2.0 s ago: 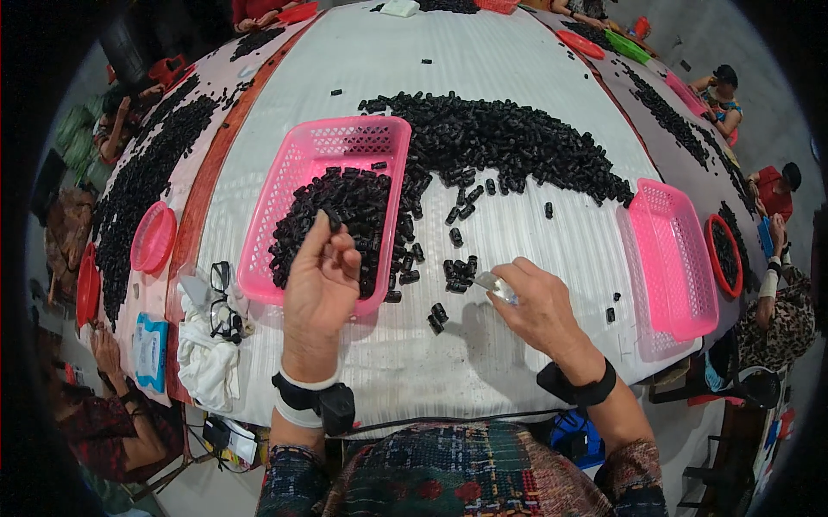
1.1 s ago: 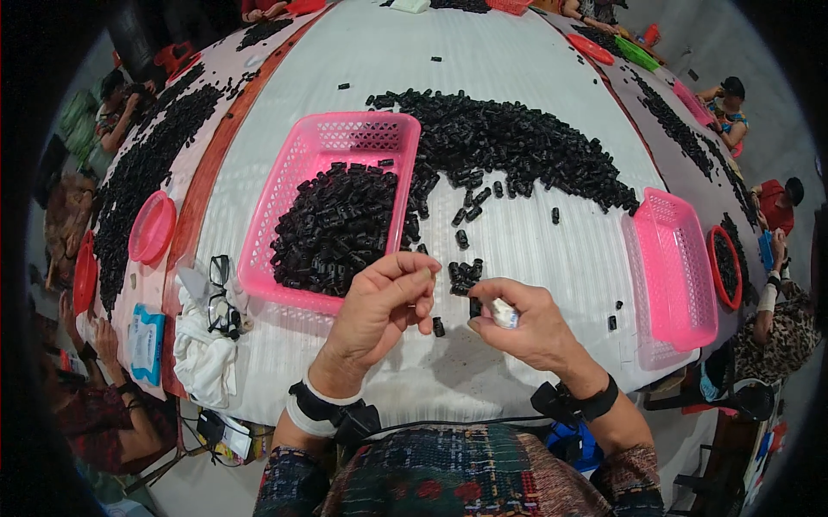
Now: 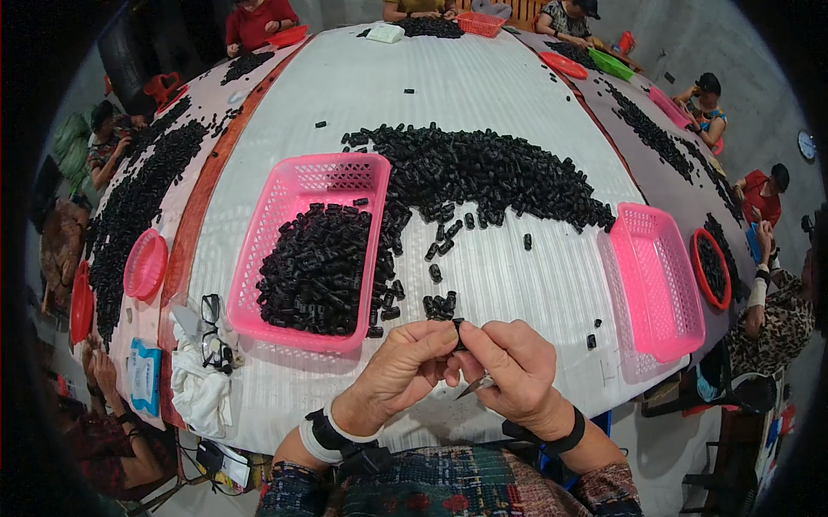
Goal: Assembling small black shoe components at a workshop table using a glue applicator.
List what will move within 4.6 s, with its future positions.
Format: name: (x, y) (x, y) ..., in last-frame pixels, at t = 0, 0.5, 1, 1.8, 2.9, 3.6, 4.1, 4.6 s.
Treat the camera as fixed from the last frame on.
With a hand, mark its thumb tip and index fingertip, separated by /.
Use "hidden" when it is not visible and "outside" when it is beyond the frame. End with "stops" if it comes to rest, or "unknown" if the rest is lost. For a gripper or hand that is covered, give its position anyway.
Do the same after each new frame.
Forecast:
small metal blade with white-wrapped handle: (475, 385) (478, 393) (479, 392) (483, 390) (467, 346) (456, 353) (464, 340) (460, 342)
small black plastic piece: (458, 333) (458, 341) (460, 342) (463, 347) (463, 359) (460, 343) (460, 352) (458, 352)
left hand: (449, 329)/(467, 332) (444, 338)/(467, 340) (446, 337)/(466, 341) (452, 343)/(467, 346) (452, 347)/(463, 353) (449, 342)/(462, 346) stops
right hand: (470, 359)/(469, 325) (470, 368)/(469, 343) (472, 372)/(471, 343) (462, 370)/(472, 352) (475, 342)/(477, 345) (469, 345)/(480, 352) (471, 336)/(472, 341) (467, 338)/(474, 344)

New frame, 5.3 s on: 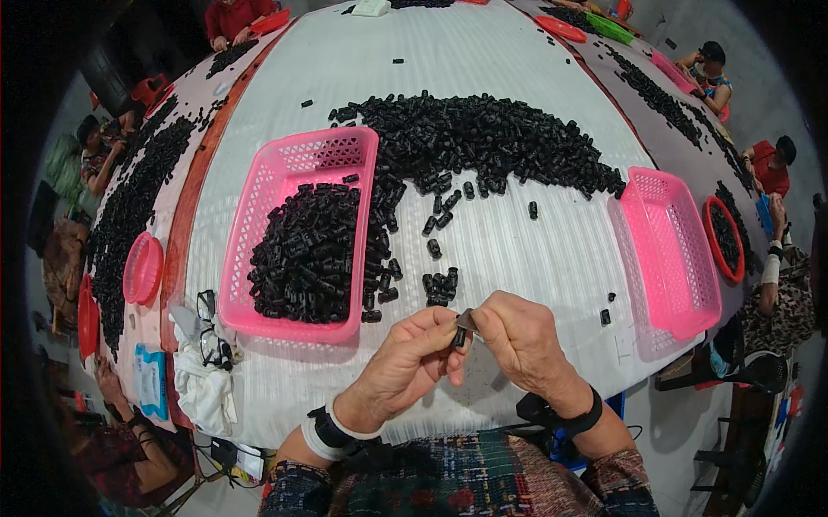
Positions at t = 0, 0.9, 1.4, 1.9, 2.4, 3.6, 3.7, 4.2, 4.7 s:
small metal blade with white-wrapped handle: (467, 321) (488, 353) (473, 380) (487, 368) (460, 317) (456, 360) (453, 360) (478, 366) (483, 391)
small black plastic piece: (461, 336) (457, 321) (459, 325) (467, 320) (304, 241) hidden hidden hidden hidden
small black plastic piece: hidden hidden hidden hidden (415, 342) (455, 325) (452, 325) (454, 323) (458, 335)
left hand: (449, 323)/(461, 327) (444, 314)/(456, 319) (444, 321)/(458, 321) (451, 316)/(464, 317) (282, 243)/(303, 249) (440, 320)/(445, 308) (440, 320)/(448, 312) (438, 313)/(458, 316) (441, 330)/(461, 329)
right hand: (478, 314)/(483, 320) (470, 354)/(485, 318) (462, 343)/(467, 329) (477, 344)/(477, 321) (467, 321)/(467, 310) (468, 345)/(454, 307) (469, 345)/(451, 302) (453, 347)/(456, 309) (465, 364)/(466, 335)

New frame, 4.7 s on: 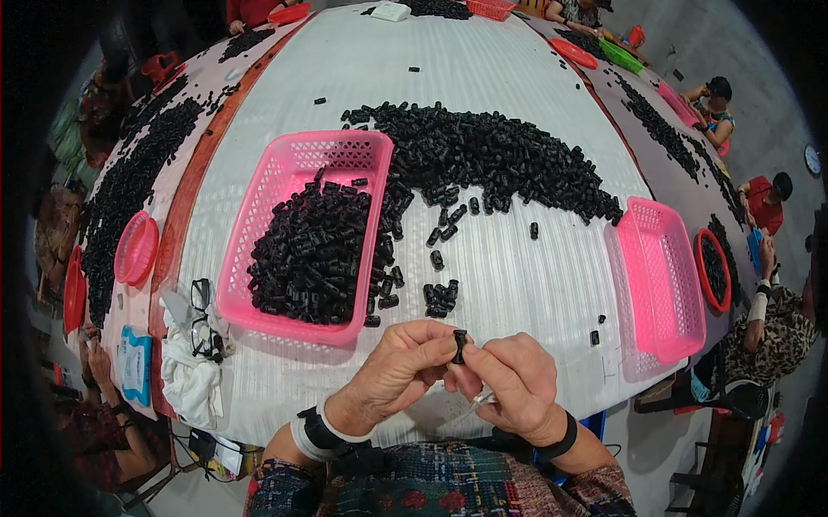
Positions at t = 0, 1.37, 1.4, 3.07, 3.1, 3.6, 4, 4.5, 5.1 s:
small metal blade with white-wrapped handle: (483, 401) (469, 344) (468, 344) (458, 342) (458, 342) (476, 377) (475, 391) (486, 388) (492, 387)
right hand: (465, 375)/(472, 347) (481, 341)/(479, 345) (480, 341)/(479, 345) (467, 338)/(471, 345) (466, 339)/(470, 346) (459, 372)/(476, 330) (458, 364)/(472, 341) (460, 367)/(479, 343) (472, 380)/(486, 362)

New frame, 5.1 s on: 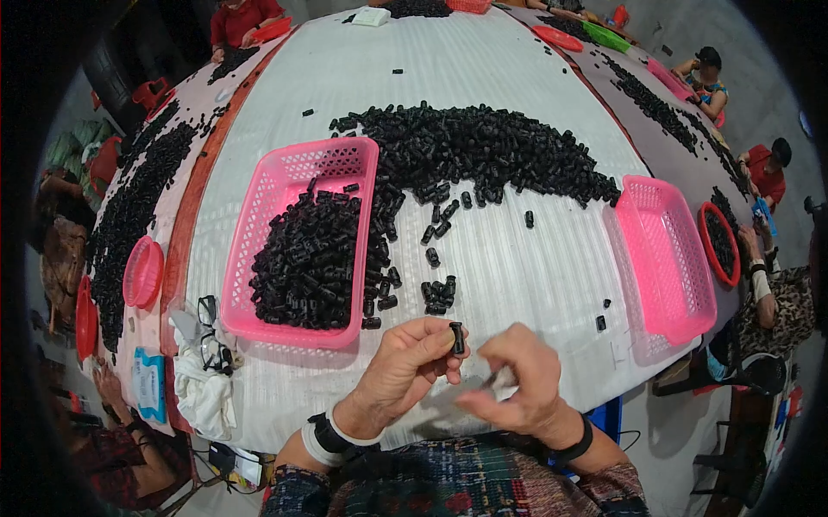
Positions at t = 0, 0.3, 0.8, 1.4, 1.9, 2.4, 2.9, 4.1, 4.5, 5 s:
small metal blade with white-wrapped handle: (490, 380) (470, 335) (466, 339) (493, 376) (499, 367) (518, 356) (541, 287) (466, 294) (470, 328) (462, 364)
small black plastic piece: (457, 339) (464, 352) (462, 354) (477, 338) (473, 334) (491, 360) (465, 346) hidden hidden hidden
left hand: (444, 332)/(459, 334) (450, 341)/(463, 340) (449, 342)/(464, 341) (463, 331)/(480, 333) (456, 332)/(473, 331) (471, 361)/(486, 364) (454, 339)/(461, 346) (382, 280)/(393, 278) (439, 304)/(452, 302) (440, 316)/(457, 318)
right hand: (470, 374)/(482, 355) (479, 336)/(480, 338) (476, 334)/(480, 341) (482, 360)/(487, 335) (472, 350)/(481, 326) (477, 375)/(477, 355) (503, 300)/(505, 309) (462, 309)/(471, 292) (457, 338)/(468, 304) (466, 338)/(469, 313)

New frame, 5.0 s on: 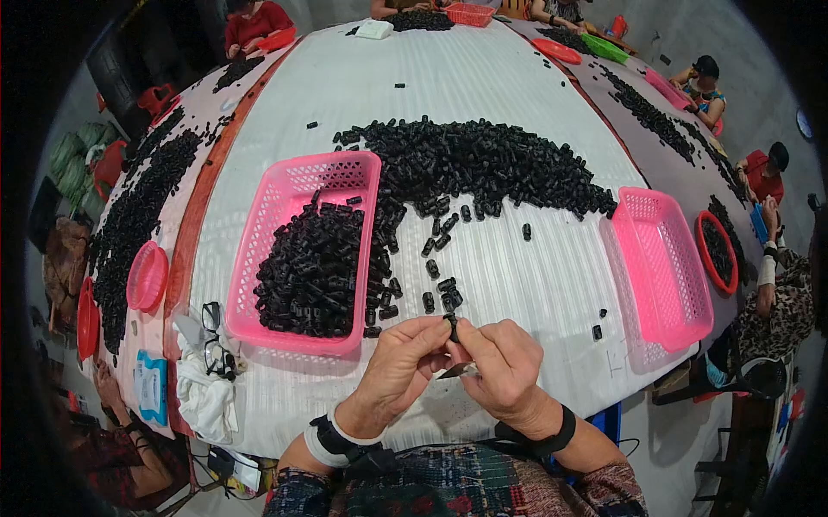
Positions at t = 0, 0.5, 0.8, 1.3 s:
small metal blade with white-wrapped handle: (459, 371) (464, 375) (466, 378) (466, 389)
right hand: (463, 346)/(467, 322) (458, 349)/(465, 331) (458, 355)/(462, 329) (457, 361)/(463, 343)

